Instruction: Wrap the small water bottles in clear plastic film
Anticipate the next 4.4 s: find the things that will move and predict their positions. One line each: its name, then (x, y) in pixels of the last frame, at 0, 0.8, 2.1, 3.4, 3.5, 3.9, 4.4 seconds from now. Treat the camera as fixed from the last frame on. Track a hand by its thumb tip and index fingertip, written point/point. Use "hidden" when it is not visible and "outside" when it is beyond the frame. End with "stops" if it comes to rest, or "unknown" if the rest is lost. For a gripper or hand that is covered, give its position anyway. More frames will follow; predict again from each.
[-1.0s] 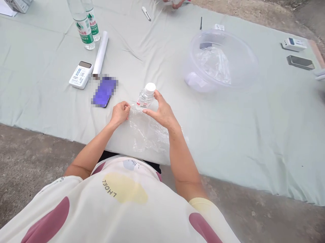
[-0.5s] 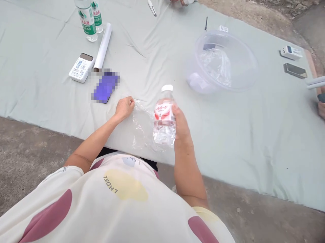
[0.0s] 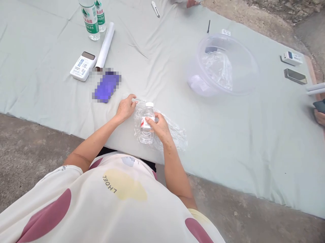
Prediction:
small water bottle with red and white label: (147, 124) (149, 124) (152, 121) (162, 126) (165, 127) (171, 137) (179, 141)
sheet of clear plastic film: (158, 128) (162, 125) (170, 128) (169, 137) (171, 137) (173, 138) (179, 138)
left hand: (135, 103)/(136, 100) (131, 141)/(132, 146) (146, 124)/(146, 127) (156, 153)/(161, 149) (159, 159)/(165, 151) (172, 174)/(187, 167) (181, 182)/(192, 178)
right hand: (147, 118)/(149, 116) (158, 111)/(159, 108) (154, 132)/(152, 124) (173, 111)/(173, 109) (176, 113)/(176, 111) (183, 118)/(183, 118) (197, 108)/(192, 107)

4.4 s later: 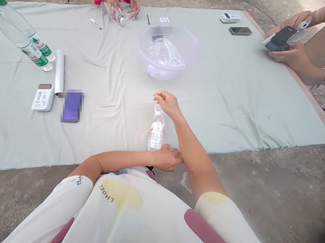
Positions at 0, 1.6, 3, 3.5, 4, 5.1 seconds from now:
small water bottle with red and white label: (156, 132) (78, 113) (109, 53) stops
sheet of clear plastic film: (156, 128) (65, 107) (109, 53) stops
sheet of clear plastic film: (166, 53) (166, 53) (158, 47) (173, 37) (136, 114) (117, 120)
right hand: (156, 97)/(153, 98) (123, 115)/(110, 108) (136, 34)/(139, 34) (171, 44)/(170, 43) (141, 121)/(140, 119) (143, 123)/(146, 124)

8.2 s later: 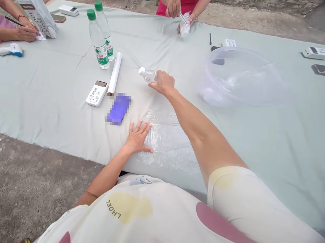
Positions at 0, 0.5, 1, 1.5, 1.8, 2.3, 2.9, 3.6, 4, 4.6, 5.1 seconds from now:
small water bottle with red and white label: (150, 77) (160, 136) (156, 137) (154, 138) (153, 138) (156, 137) (156, 137) (173, 141) (180, 146) (193, 155) (202, 158)
sheet of clear plastic film: (167, 140) (167, 140) (167, 140) (172, 143) (173, 144) (173, 148) (172, 150) (179, 151) (188, 151) (190, 156) (199, 159)
left hand: (153, 152)/(151, 126) (151, 149)/(151, 123) (139, 144)/(137, 133) (138, 150)/(137, 152) (139, 148)/(136, 151) (144, 152)/(145, 154) (146, 154)/(149, 157) (170, 171)/(172, 174) (176, 174)/(176, 174) (184, 159)/(178, 152) (196, 181)/(189, 158)
right hand: (151, 84)/(156, 78) (158, 131)/(162, 134) (153, 129)/(159, 131) (154, 129)/(161, 125) (154, 128)/(161, 125) (164, 115)/(155, 111) (160, 118)/(155, 121) (190, 139)/(181, 135) (188, 138)/(186, 132) (206, 158)/(201, 149) (217, 139)/(205, 133)

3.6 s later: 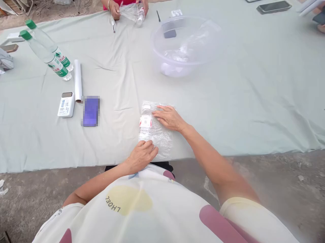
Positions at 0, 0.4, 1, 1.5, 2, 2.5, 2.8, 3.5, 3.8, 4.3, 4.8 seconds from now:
small water bottle with red and white label: (140, 15) (140, 15) (140, 15) (140, 15) (140, 15) (140, 15) (140, 15) (140, 15) (140, 15) (140, 15) (108, 61)
small water bottle with red and white label: (146, 124) (150, 125) (167, 129) (173, 129) (176, 137) (176, 141) (151, 134) (131, 74) (129, 62) (131, 71) (131, 71)
sheet of clear plastic film: (156, 130) (160, 128) (167, 131) (172, 131) (176, 137) (176, 141) (152, 134) (131, 75) (130, 62) (131, 71) (131, 71)
left hand: (150, 151)/(154, 152) (157, 151)/(158, 151) (158, 136)/(154, 132) (176, 151)/(165, 133) (168, 152)/(166, 140) (154, 144)/(161, 139) (146, 126)/(148, 129) (136, 115)/(133, 106) (137, 115)/(138, 109) (136, 113)/(137, 109) (131, 112)/(131, 108)
right hand: (160, 116)/(153, 116) (151, 116)/(149, 111) (177, 127)/(173, 122) (175, 107)/(168, 106) (187, 112)/(181, 118) (212, 114)/(200, 126) (155, 126)/(150, 124) (137, 51)/(138, 54) (129, 43)/(132, 46) (106, 48)/(103, 27) (107, 61)/(106, 55)

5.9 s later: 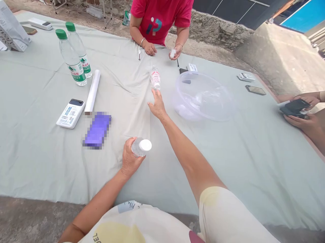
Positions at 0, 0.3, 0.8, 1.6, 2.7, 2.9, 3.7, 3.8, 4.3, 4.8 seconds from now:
small water bottle with red and white label: (140, 146) (139, 147) (137, 147) (135, 142) (142, 147) stops
sheet of clear plastic film: (207, 99) (207, 99) (211, 98) (177, 152) (174, 160) (171, 160) (168, 163) (167, 168) (173, 166) (175, 169)
left hand: (145, 151)/(135, 138) (146, 150)/(133, 137) (141, 153)/(128, 137) (138, 149)/(127, 138) (169, 161)/(166, 158) (173, 169)/(168, 168) (171, 172)/(165, 163) (169, 169)/(163, 168) (152, 163)/(148, 158) (154, 173)/(163, 166)
right hand: (149, 103)/(152, 90) (193, 93)/(189, 91) (208, 91)/(209, 89) (190, 164)/(192, 160) (181, 174)/(174, 172) (180, 172)/(171, 172) (169, 173)/(166, 168) (168, 174)/(165, 170) (206, 177)/(203, 179) (196, 165)/(193, 164)

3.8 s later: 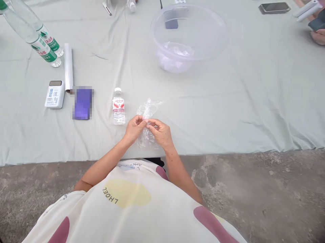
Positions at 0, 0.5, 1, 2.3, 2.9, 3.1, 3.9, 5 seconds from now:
small water bottle with red and white label: (119, 107) (119, 107) (119, 107) (121, 105) (132, 110) (147, 115) (140, 113) (151, 113)
sheet of clear plastic film: (148, 120) (157, 120) (158, 121) (161, 116) (160, 116) (160, 116) (159, 117) (165, 120)
left hand: (148, 121)/(145, 122) (136, 121)/(132, 118) (137, 127)/(145, 121) (129, 109)/(124, 95) (132, 116)/(128, 108) (143, 121)/(142, 111) (131, 126)/(133, 128) (151, 132)/(154, 136)
right hand: (148, 124)/(147, 123) (189, 122)/(188, 124) (180, 114)/(178, 114) (151, 118)/(145, 115) (146, 113)/(147, 106) (148, 115)/(153, 106) (141, 108)/(138, 102) (155, 102)/(150, 104)

